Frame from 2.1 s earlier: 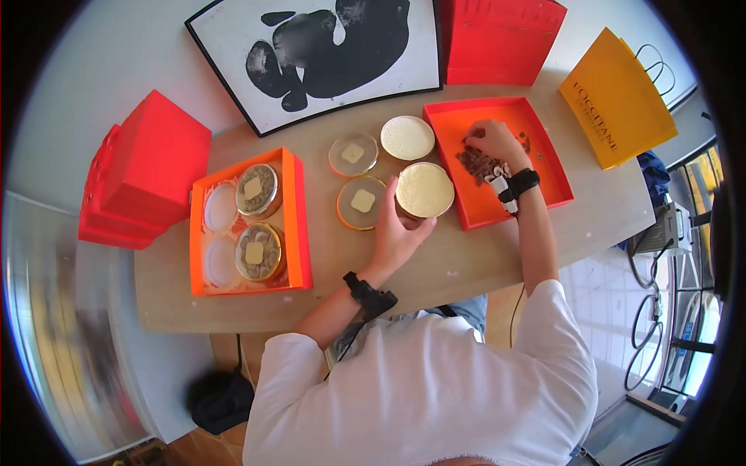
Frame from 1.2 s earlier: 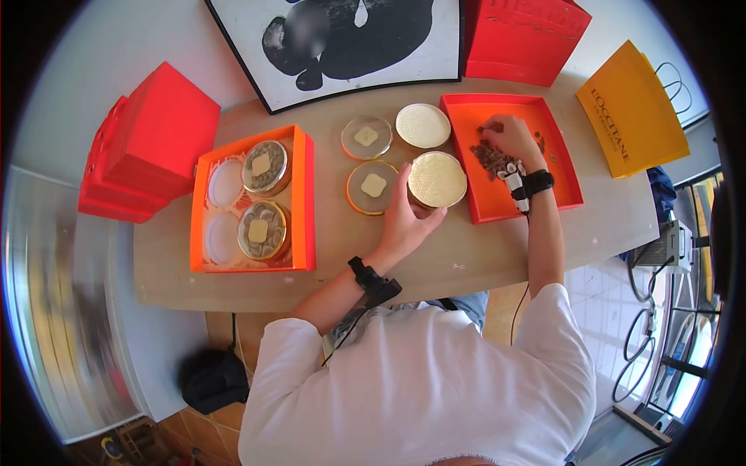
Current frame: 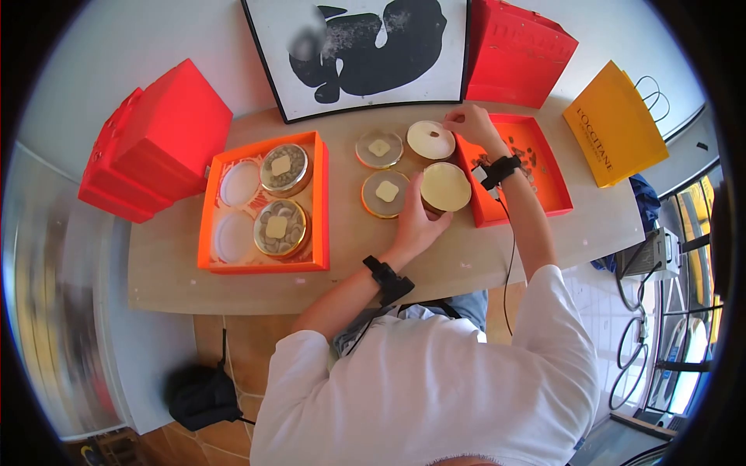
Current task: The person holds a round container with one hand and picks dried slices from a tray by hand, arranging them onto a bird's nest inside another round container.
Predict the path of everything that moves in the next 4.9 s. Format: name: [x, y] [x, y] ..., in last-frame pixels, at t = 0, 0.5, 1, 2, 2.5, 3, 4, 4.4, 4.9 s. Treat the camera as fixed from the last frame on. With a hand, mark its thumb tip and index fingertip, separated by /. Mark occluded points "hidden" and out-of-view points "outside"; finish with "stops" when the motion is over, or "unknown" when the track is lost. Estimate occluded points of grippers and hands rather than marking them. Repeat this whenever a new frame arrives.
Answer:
dried brown slice: hidden hidden hidden hidden hidden hidden [475, 121] [448, 125] [447, 138]
right hand: [446, 122]/[448, 120] [443, 128]/[438, 124] [485, 139]/[485, 131] [488, 163]/[494, 154] [488, 155]/[490, 151] [463, 121]/[462, 123] [466, 123]/[468, 119] [451, 125]/[449, 124] [451, 130]/[449, 127]

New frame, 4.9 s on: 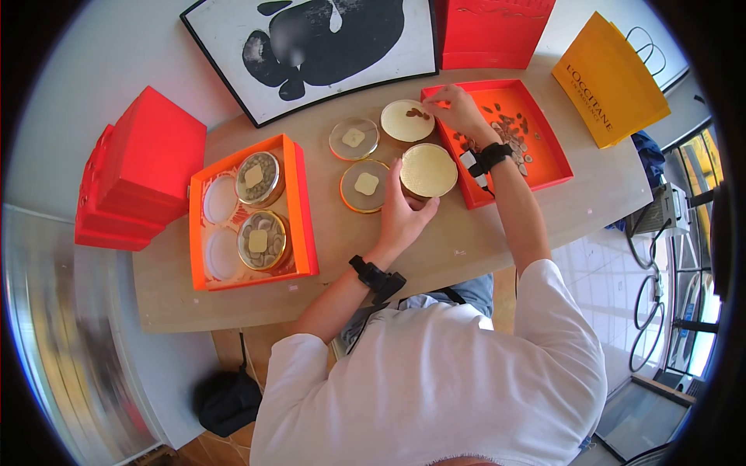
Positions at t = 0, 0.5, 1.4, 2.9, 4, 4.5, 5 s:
dried brown slice: hidden hidden hidden hidden [456, 92] [422, 111] [423, 117]
right hand: [428, 106]/[426, 103] [449, 108]/[450, 105] [448, 83]/[451, 79] [433, 105]/[430, 104] [444, 92]/[447, 90] [424, 115]/[423, 110] [423, 124]/[422, 115]

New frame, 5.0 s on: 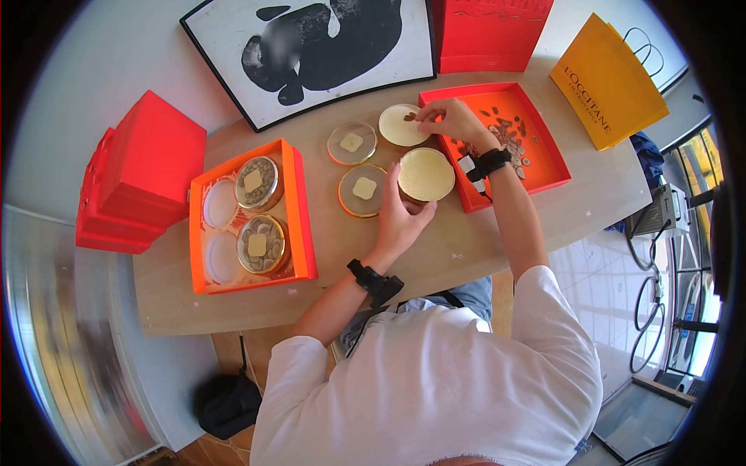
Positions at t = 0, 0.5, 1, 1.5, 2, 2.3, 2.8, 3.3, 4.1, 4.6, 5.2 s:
dried brown slice: hidden hidden hidden hidden [449, 115] [441, 97] [420, 129] [422, 134] stops
right hand: [420, 128]/[419, 119] [424, 127]/[420, 120] [420, 115]/[414, 119] [455, 105]/[459, 104] [448, 119]/[450, 115] [438, 97]/[438, 93] [423, 135]/[421, 129] [424, 140]/[423, 136] [463, 124]/[461, 116] [460, 122]/[460, 117] [421, 106]/[418, 101]

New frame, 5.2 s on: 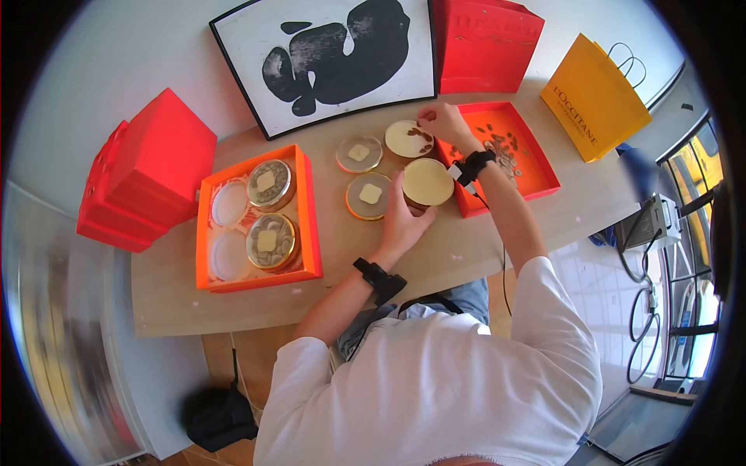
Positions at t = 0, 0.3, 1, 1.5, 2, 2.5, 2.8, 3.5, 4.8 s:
dried brown slice: hidden hidden hidden hidden hidden hidden [445, 112] [421, 112] [411, 126]
right hand: [423, 122]/[420, 117] [422, 120]/[417, 115] [451, 118]/[447, 112] [432, 131]/[420, 125] [466, 139]/[464, 129] [463, 134]/[461, 134] [438, 117]/[441, 109] [421, 115]/[421, 111] [453, 127]/[456, 122]

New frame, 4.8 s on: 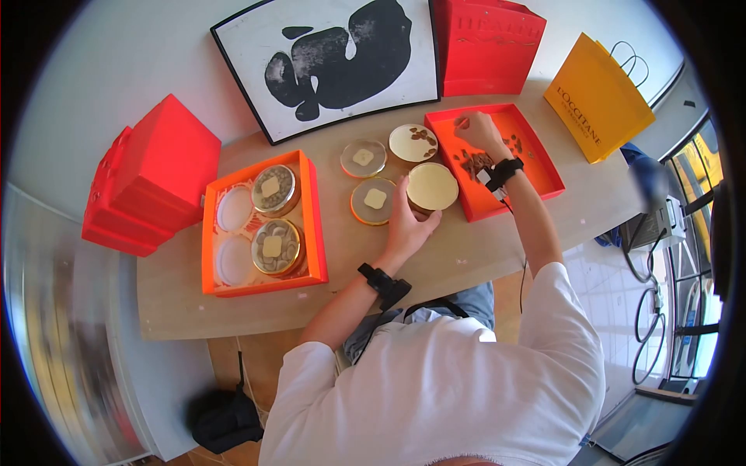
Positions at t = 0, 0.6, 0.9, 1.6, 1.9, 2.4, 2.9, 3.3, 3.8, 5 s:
dried brown slice: [459, 126] [405, 125] stops
dried brown slice: hidden hidden hidden hidden hidden hidden [444, 116] [402, 128] [400, 132] [396, 135]
right hand: [457, 130]/[460, 125] [408, 126]/[407, 125] [405, 131]/[409, 123] [422, 114]/[419, 111] [465, 120]/[467, 115] [470, 158]/[469, 148] [443, 121]/[442, 116] [407, 125]/[406, 123] [408, 134]/[405, 128] [412, 137]/[402, 135]

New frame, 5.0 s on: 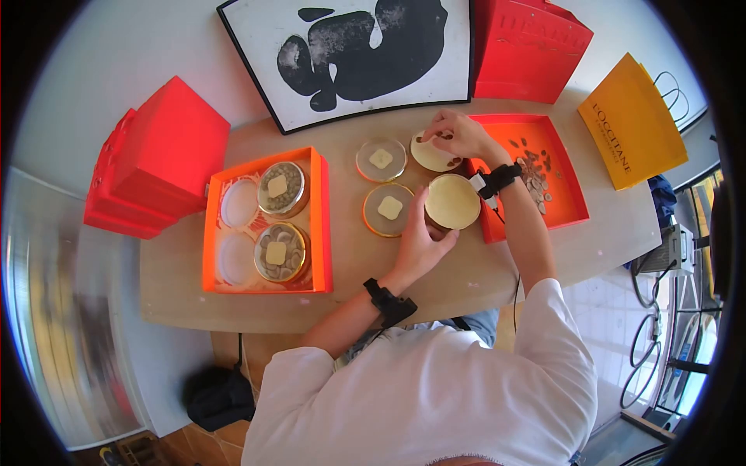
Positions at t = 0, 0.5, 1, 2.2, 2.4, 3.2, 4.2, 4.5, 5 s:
right hand: [437, 143]/[426, 138] [447, 154]/[423, 145] [445, 154]/[421, 143] [444, 147]/[430, 144] [447, 148]/[430, 142] [505, 132]/[513, 128] [505, 128]/[508, 128] stops

